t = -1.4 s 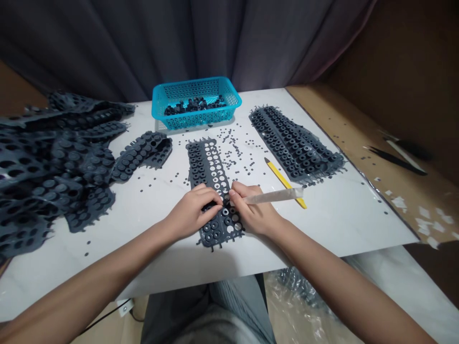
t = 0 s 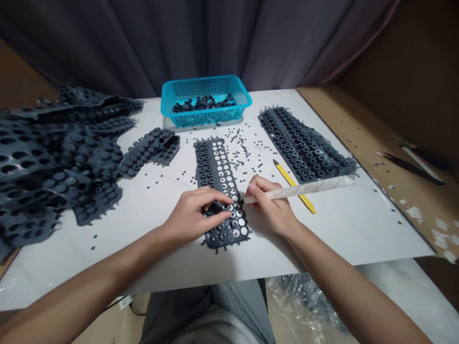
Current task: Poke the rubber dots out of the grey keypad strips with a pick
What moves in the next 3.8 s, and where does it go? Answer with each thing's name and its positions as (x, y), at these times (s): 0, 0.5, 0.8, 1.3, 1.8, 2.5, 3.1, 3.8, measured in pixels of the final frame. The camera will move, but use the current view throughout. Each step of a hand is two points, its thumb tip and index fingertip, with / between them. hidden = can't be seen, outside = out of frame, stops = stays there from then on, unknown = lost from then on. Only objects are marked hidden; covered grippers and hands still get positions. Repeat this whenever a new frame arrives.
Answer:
white tape-wrapped pick: (296, 190) (279, 191) (281, 195) (280, 199) (276, 199) (323, 231) (305, 239) (300, 247)
left hand: (228, 211)/(231, 204) (218, 199)/(228, 207) (228, 210)/(229, 213) (231, 216)/(231, 219) (221, 201)/(221, 203) (216, 210)/(228, 220) (230, 212)/(237, 218) (234, 216)/(233, 222)
right hand: (248, 183)/(253, 201) (239, 195)/(250, 210) (238, 197)/(247, 211) (238, 199)/(249, 211) (238, 200)/(251, 211) (264, 209)/(268, 229) (250, 215)/(250, 229) (250, 215)/(258, 232)

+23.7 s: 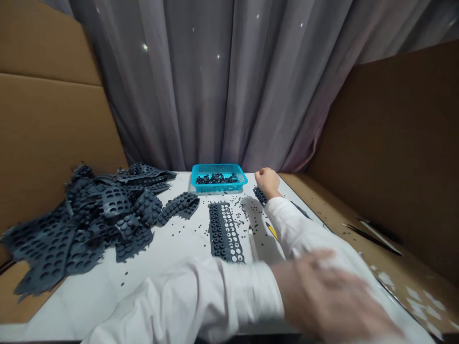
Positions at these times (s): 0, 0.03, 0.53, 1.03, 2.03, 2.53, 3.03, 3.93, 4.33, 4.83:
white tape-wrapped pick: (253, 246) (253, 246) (253, 246) (253, 246) (253, 246) (253, 246) (253, 246) (261, 234) (272, 271) (270, 281)
right hand: (258, 173)/(256, 176) (260, 173)/(257, 176) (171, 257)/(155, 229) (165, 275)/(161, 276) (242, 183)/(243, 185) (168, 271)/(179, 260) (235, 222)/(233, 225) (253, 238)/(243, 241) (246, 275)/(246, 285) (243, 280)/(243, 288)

